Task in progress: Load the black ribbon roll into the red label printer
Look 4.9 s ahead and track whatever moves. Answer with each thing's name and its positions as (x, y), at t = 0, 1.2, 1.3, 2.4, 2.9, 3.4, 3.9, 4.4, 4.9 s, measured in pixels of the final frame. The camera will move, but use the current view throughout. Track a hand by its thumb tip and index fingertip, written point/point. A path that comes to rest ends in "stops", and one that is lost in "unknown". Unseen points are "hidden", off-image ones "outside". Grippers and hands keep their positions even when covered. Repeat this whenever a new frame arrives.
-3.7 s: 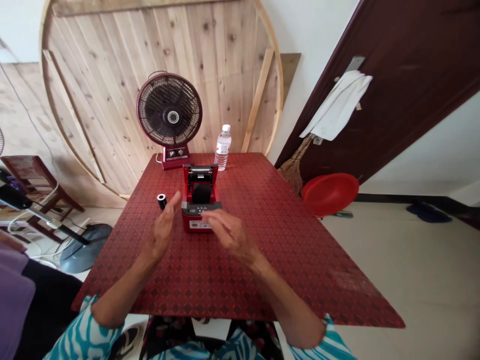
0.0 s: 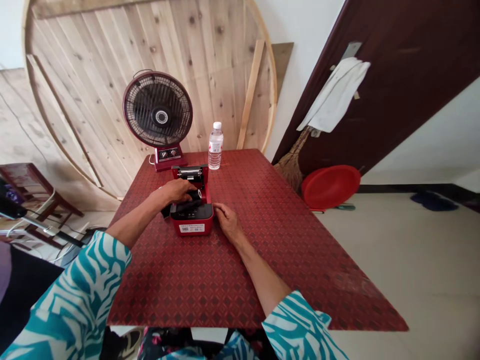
left hand: (188, 200)/(197, 198) (177, 206)/(183, 198) (171, 204)/(178, 195) (175, 209)/(171, 207) (176, 210)/(168, 209) (177, 210)/(167, 211) (170, 188)/(168, 187) (174, 165)/(180, 162) (190, 198)/(197, 197)
right hand: (216, 209)/(209, 207) (213, 179)/(205, 176) (214, 195)/(205, 191) (216, 202)/(211, 194) stops

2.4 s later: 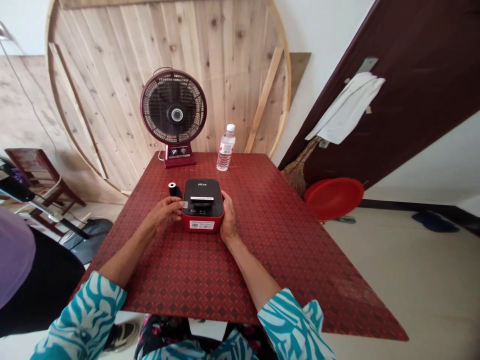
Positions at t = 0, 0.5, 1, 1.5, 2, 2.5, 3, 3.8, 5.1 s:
black ribbon roll: hidden hidden (203, 201) (203, 201) (203, 201) (203, 197) (204, 195) (164, 199) (167, 199)
left hand: (186, 203)/(181, 201) (186, 205)/(179, 204) (188, 205)/(178, 205) (185, 183)/(181, 182) (190, 160)/(194, 158) (201, 194)/(207, 194) (201, 196)/(207, 192) (166, 202)/(162, 195) (178, 192)/(175, 188)

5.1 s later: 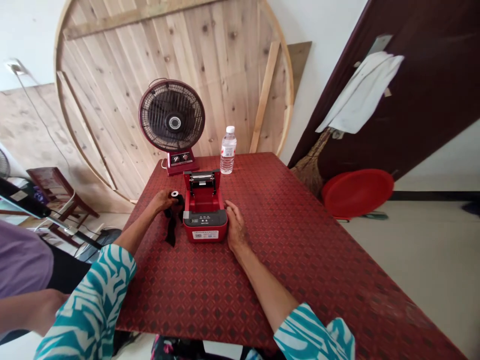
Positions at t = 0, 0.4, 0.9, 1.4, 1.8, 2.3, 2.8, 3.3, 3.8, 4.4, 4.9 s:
black ribbon roll: (176, 199) (189, 195) (204, 198) (203, 203) stops
left hand: (181, 201)/(178, 196) (187, 198)/(189, 180) (204, 201)/(209, 195) (204, 205)/(209, 206) (203, 214)/(209, 215) (183, 209)/(190, 204) (177, 210)/(180, 205) (189, 212)/(182, 218) (189, 215)/(183, 219) (187, 200)/(187, 203) (201, 202)/(206, 201)
right hand: (228, 207)/(225, 201) (227, 207)/(224, 201) (227, 207)/(224, 200) (227, 208)/(224, 201) (227, 170)/(223, 164) (228, 206)/(220, 195) (240, 205)/(234, 196) (228, 209)/(222, 202) stops

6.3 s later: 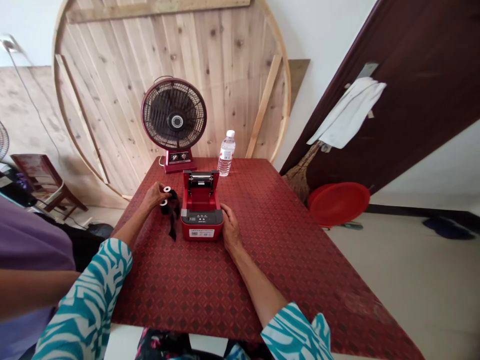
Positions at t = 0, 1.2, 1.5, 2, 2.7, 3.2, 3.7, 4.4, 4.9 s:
black ribbon roll: (164, 207) (192, 194) (200, 200) (201, 207) stops
left hand: (169, 195)/(165, 190) (188, 202)/(191, 190) (197, 204)/(205, 201) (199, 202)/(203, 205) (181, 207)/(188, 203) (177, 207)/(177, 201) (184, 209)/(181, 207) (185, 212)/(179, 210) (191, 201)/(188, 201)
right hand: (222, 211)/(218, 204) (221, 211)/(217, 204) (221, 211)/(217, 204) (228, 195)/(223, 189) (225, 208)/(218, 198) (233, 206)/(228, 197) (225, 208)/(219, 202) stops

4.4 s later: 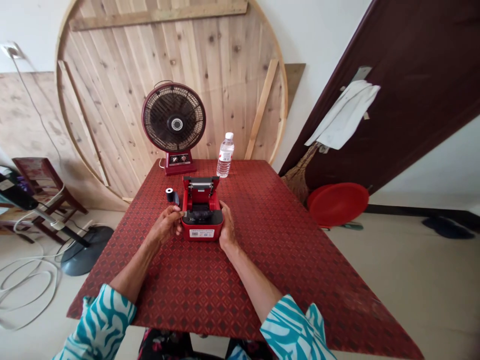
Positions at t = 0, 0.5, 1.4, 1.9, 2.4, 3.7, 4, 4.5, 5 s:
black ribbon roll: (170, 195) (170, 195) (170, 195) (170, 195) (171, 197) (198, 203) (201, 206) stops
black ribbon roll: (200, 209) (200, 209) (207, 203) (166, 212) (166, 219) stops
left hand: (186, 212)/(179, 211) (192, 202)/(189, 202) (200, 204)/(208, 200) (169, 213)/(166, 205) (172, 200)/(169, 193) (199, 207)/(204, 207) (200, 206)/(203, 208) (177, 208)/(190, 203) (175, 212)/(186, 207)

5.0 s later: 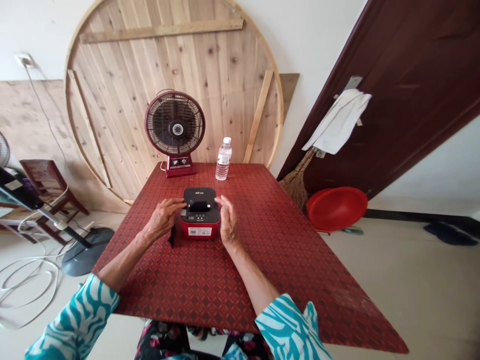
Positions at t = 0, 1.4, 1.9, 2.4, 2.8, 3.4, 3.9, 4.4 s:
black ribbon roll: (200, 206) (200, 206) (200, 206) (199, 203) (201, 198) (172, 201) (171, 201) hidden
black ribbon roll: (166, 212) (166, 212) (166, 212) (166, 212) (166, 212) (166, 212) (164, 209) (202, 196)
left hand: (175, 211)/(185, 206) (185, 214)/(176, 218) (188, 197)/(188, 196) (203, 203)/(204, 202) (197, 202)/(202, 199) (171, 203)/(170, 198) (169, 218)/(166, 210) (196, 204)/(203, 195)

